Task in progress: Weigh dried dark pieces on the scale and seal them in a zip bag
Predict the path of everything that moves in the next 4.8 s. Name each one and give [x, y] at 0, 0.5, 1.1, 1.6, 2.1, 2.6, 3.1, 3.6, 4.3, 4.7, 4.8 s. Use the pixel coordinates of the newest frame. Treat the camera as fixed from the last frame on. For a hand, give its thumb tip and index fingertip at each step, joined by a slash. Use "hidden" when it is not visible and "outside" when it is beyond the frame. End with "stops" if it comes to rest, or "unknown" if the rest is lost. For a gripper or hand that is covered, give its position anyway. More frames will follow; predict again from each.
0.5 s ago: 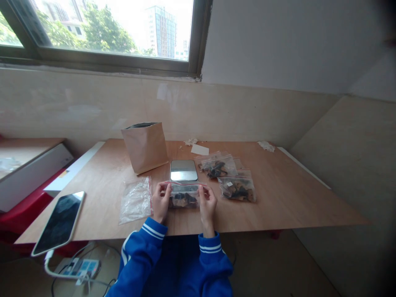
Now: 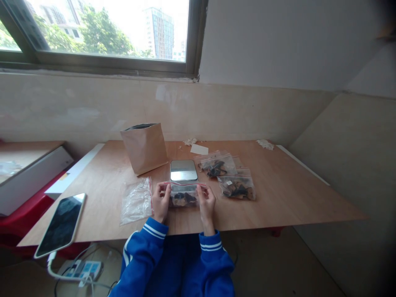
left hand: [170, 186]/[169, 186] [171, 187]/[170, 187] [172, 187]/[171, 187] [173, 187]/[173, 186] [175, 188]/[175, 187] [175, 189]/[175, 189] [175, 190]/[174, 190] [172, 189]/[172, 190] [167, 187]/[171, 188] [161, 184]/[171, 190] [164, 185]/[174, 192]
right hand: [199, 186]/[198, 186] [199, 186]/[198, 186] [197, 188]/[196, 187] [197, 188]/[196, 188] [192, 190]/[191, 189] [196, 187]/[199, 178] [178, 186]/[177, 190] [183, 186]/[182, 191] [187, 187]/[185, 192] [195, 186]/[192, 190] [205, 181]/[201, 185]

